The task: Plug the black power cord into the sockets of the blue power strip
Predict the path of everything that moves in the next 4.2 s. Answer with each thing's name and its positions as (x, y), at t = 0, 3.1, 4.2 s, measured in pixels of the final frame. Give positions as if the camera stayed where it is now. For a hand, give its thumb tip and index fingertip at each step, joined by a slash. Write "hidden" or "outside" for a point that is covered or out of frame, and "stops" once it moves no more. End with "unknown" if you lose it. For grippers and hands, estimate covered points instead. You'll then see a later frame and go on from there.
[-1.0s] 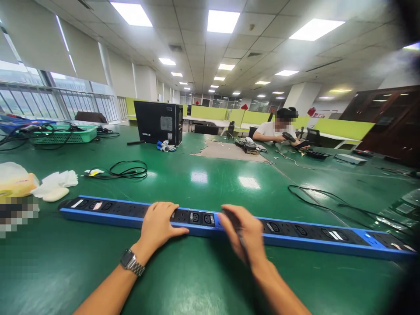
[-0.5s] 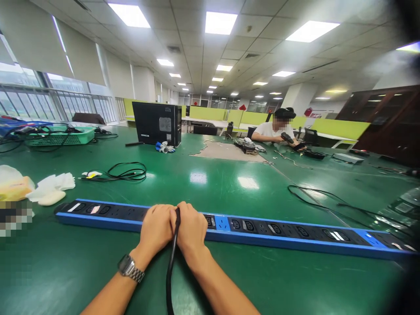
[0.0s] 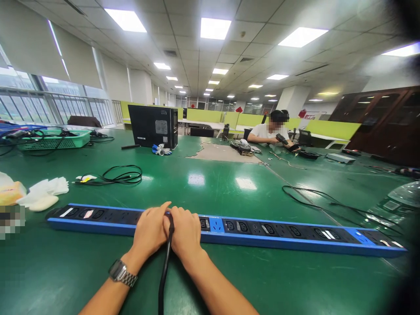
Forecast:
black power cord with plug: (170, 220) (219, 227) (259, 216)
left hand: (163, 219)/(171, 204) (214, 227)/(220, 216) (216, 242)/(210, 217)
right hand: (166, 217)/(168, 217) (277, 213)/(268, 204) (248, 214)/(251, 204)

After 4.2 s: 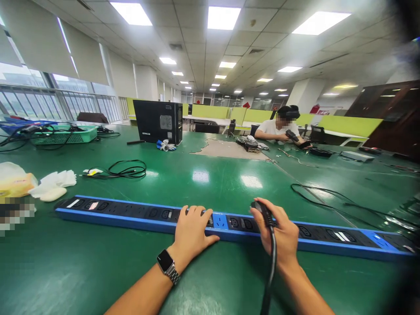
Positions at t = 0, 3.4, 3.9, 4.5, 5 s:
black power cord with plug: (265, 214) (195, 242) (175, 217) (176, 214) (221, 220)
left hand: (218, 239)/(213, 213) (184, 241)/(193, 226) (175, 218)/(181, 207) (182, 215)/(184, 206) (218, 222)/(223, 215)

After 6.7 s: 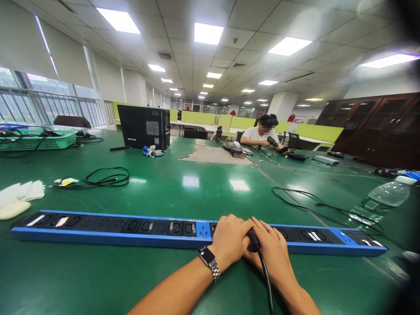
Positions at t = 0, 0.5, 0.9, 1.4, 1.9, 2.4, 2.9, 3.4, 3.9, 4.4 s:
black power cord with plug: (254, 241) (165, 217) (160, 228) (158, 229) (232, 229) (250, 234) (248, 228) (207, 230) (205, 229) (250, 232)
left hand: (250, 238)/(257, 228) (169, 219)/(174, 206) (160, 230)/(167, 219) (151, 235)/(163, 203) (166, 241)/(163, 202) (199, 236)/(199, 208) (244, 227)/(248, 216) (207, 230)/(209, 219) (199, 239)/(194, 207) (200, 240)/(195, 212)
right hand: (245, 243)/(247, 222) (236, 244)/(248, 221) (230, 243)/(240, 220) (156, 234)/(155, 217) (223, 227)/(223, 217) (241, 234)/(239, 222) (243, 241)/(246, 219) (236, 242)/(245, 219) (201, 227)/(203, 216) (243, 226)/(243, 220)

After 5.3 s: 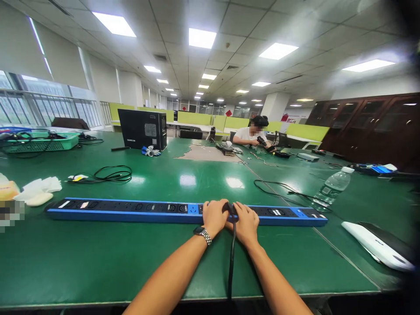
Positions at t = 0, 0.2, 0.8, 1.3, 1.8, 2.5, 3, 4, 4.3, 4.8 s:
black power cord with plug: (233, 213) (219, 196) (153, 208) (159, 209) (200, 203) (197, 210) (227, 209) (192, 211) (161, 208) (163, 209)
left hand: (227, 209)/(230, 201) (214, 199)/(217, 189) (156, 207)/(157, 201) (161, 215)/(157, 194) (164, 217)/(159, 196) (193, 210)/(199, 203) (225, 210)/(228, 204) (150, 207)/(152, 198) (152, 214)/(156, 200) (155, 214)/(164, 199)
right hand: (226, 217)/(232, 205) (223, 218)/(232, 204) (222, 218)/(232, 205) (175, 212)/(180, 200) (191, 201)/(193, 196) (238, 208)/(237, 205) (240, 207)/(238, 206) (186, 210)/(188, 202) (158, 205)/(161, 200) (160, 211)/(159, 201)

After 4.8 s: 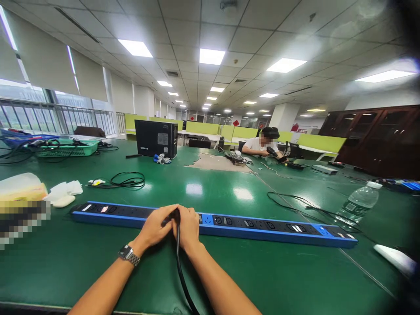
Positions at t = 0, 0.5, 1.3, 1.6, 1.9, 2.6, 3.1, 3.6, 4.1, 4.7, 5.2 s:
black power cord with plug: (177, 216) (177, 213) (208, 218) (211, 219) (237, 213) (247, 223) (242, 212) (169, 214) (176, 217) (215, 218) (212, 218)
left hand: (170, 221)/(179, 206) (173, 216)/(177, 210) (206, 221)/(209, 213) (205, 228)/(209, 207) (208, 228)/(207, 207) (225, 226)/(225, 211) (237, 215)/(243, 207) (169, 215)/(174, 208) (170, 219)/(179, 210) (175, 222)/(174, 197) (175, 218)/(176, 201)
right hand: (175, 218)/(174, 208) (231, 217)/(229, 215) (223, 219)/(222, 213) (211, 220)/(208, 211) (233, 215)/(234, 207) (243, 224)/(242, 216) (245, 232)/(241, 217) (244, 229)/(240, 217) (181, 222)/(180, 207) (211, 219)/(210, 210) (210, 219)/(207, 211)

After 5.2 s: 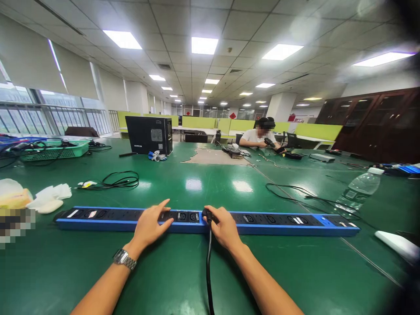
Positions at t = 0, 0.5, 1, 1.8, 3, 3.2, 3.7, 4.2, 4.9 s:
black power cord with plug: (209, 216) (207, 216) (224, 213) (245, 220) (174, 213) (178, 210) (179, 208) (171, 216) (168, 208)
left hand: (170, 218)/(170, 200) (178, 223)/(179, 205) (222, 217)/(226, 207) (236, 225)/(234, 209) (167, 227)/(166, 211) (168, 229)/(166, 210) (168, 230)/(166, 211) (168, 227)/(167, 211) (175, 211)/(178, 202)
right hand: (206, 217)/(203, 208) (247, 213)/(248, 209) (252, 212)/(251, 212) (239, 223)/(238, 208) (171, 212)/(176, 212) (172, 210)/(177, 211) (171, 210)/(176, 211) (170, 216)/(174, 214) (220, 206)/(219, 210)

